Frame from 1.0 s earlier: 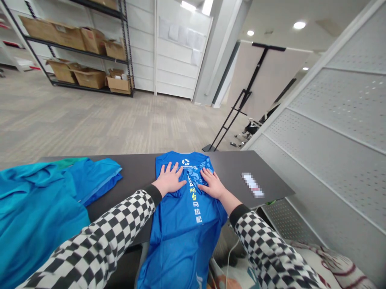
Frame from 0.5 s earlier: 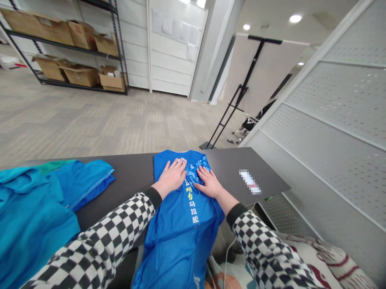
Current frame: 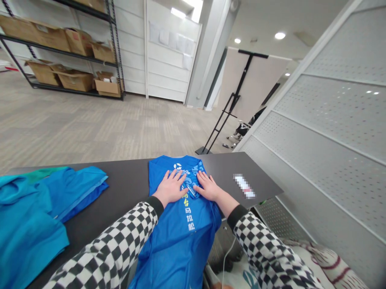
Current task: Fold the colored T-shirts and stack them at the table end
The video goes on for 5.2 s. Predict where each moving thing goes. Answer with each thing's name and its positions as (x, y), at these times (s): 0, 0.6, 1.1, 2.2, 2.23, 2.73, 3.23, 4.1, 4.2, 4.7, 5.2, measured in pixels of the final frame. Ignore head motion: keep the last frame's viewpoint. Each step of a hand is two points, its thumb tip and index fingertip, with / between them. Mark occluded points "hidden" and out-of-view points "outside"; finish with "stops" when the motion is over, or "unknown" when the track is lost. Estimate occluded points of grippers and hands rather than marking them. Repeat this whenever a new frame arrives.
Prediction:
blue Yantai Marathon T-shirt: (180, 215) (182, 214) (179, 212) (178, 220) (178, 220) (183, 226) (192, 232) (184, 226) (184, 226) (184, 222) (181, 225)
left hand: (188, 188)/(188, 174) (189, 190)/(187, 176) (189, 190)/(186, 174) (188, 189)/(185, 173) (188, 189)/(185, 173) (210, 200)/(219, 193) (208, 190)/(212, 185) (205, 192)/(209, 188) (204, 194)/(208, 188) (122, 257)/(123, 265) outside
right hand: (193, 187)/(195, 173) (200, 166)/(199, 160) (184, 167)/(187, 159) (232, 201)/(231, 202) (234, 210)/(234, 213) (215, 233)/(218, 233) (247, 248)/(242, 244) outside outside outside (142, 263)/(153, 272)

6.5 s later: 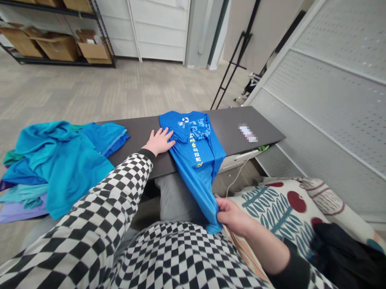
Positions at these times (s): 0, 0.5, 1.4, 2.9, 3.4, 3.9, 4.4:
blue Yantai Marathon T-shirt: (196, 157) (194, 157) (196, 158) (194, 161) (195, 162) (199, 167) (199, 166)
left hand: (175, 141)/(173, 131) (177, 152)/(180, 142) (206, 223)/(208, 224) (188, 232)/(198, 228) (189, 229)/(199, 228) (199, 236)/(209, 224) (195, 229)/(200, 221)
right hand: (217, 223)/(211, 215) (209, 227)/(208, 224) (220, 182)/(219, 180) (215, 205)/(212, 212) (226, 199)/(224, 201) (247, 195)/(245, 192) (252, 205)/(245, 193)

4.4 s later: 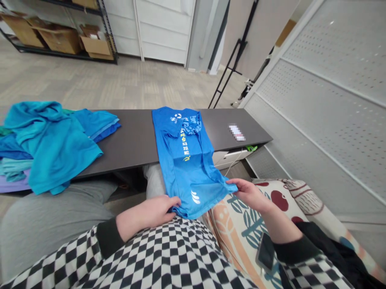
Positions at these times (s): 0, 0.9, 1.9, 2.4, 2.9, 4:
blue Yantai Marathon T-shirt: (186, 157) (184, 130) (178, 127) (178, 130) (179, 138) (167, 145)
left hand: (174, 212)/(181, 207) (163, 104)/(164, 106) (163, 136)/(160, 135) (151, 149)/(157, 147) (155, 162)/(160, 159) (135, 113)/(137, 114)
right hand: (231, 194)/(226, 183) (200, 102)/(200, 106) (195, 133)/(194, 126) (201, 150)/(200, 139) (212, 154)/(205, 150) (182, 112)/(186, 117)

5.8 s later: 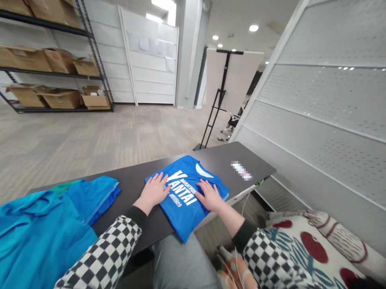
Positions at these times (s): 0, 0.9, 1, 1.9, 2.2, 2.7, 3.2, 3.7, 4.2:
blue Yantai Marathon T-shirt: (187, 193) (197, 184) (200, 180) (206, 179) (206, 180) (204, 181) (206, 184) (207, 181) (213, 178)
left hand: (170, 186)/(167, 176) (181, 202)/(180, 189) (178, 200)/(178, 188) (174, 197)/(176, 191) (174, 197)/(176, 192) (173, 197)/(176, 193) (174, 197)/(176, 192) (171, 198)/(176, 192) (157, 224)/(165, 216)
right hand: (195, 194)/(195, 186) (197, 183)/(200, 172) (200, 179)/(203, 169) (193, 201)/(196, 184) (190, 206)/(193, 187) (202, 182)/(201, 171) (214, 167)/(219, 161) (207, 173)/(212, 164) (203, 183)/(205, 172)

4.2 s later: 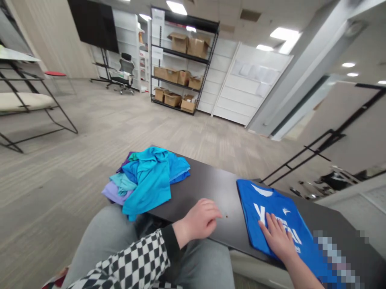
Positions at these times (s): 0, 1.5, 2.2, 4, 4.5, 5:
turquoise T-shirt: (150, 178) hidden (152, 173) (158, 175) (150, 182) (153, 182)
right hand: (262, 222)/(267, 213) (219, 234)/(226, 220) (161, 195)/(169, 178) (193, 211)/(197, 199) (224, 213)/(224, 202) (327, 261)/(352, 265)

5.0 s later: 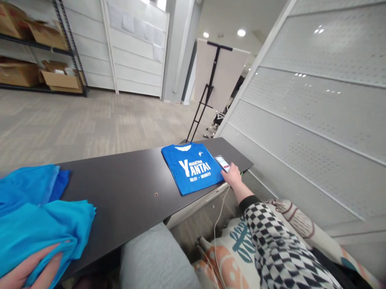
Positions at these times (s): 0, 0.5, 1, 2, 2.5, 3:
blue Yantai Marathon T-shirt: (193, 167) (193, 167) (193, 167) (195, 166) (207, 161) (214, 159)
turquoise T-shirt: outside (21, 236) outside outside hidden hidden
smartphone: (223, 164) (223, 164) (193, 163) (129, 203) stops
right hand: (221, 171)/(229, 164) (223, 170)/(229, 170) (194, 173)/(200, 176) (158, 177)/(168, 168) (203, 160)/(207, 154) (209, 159)/(213, 154)

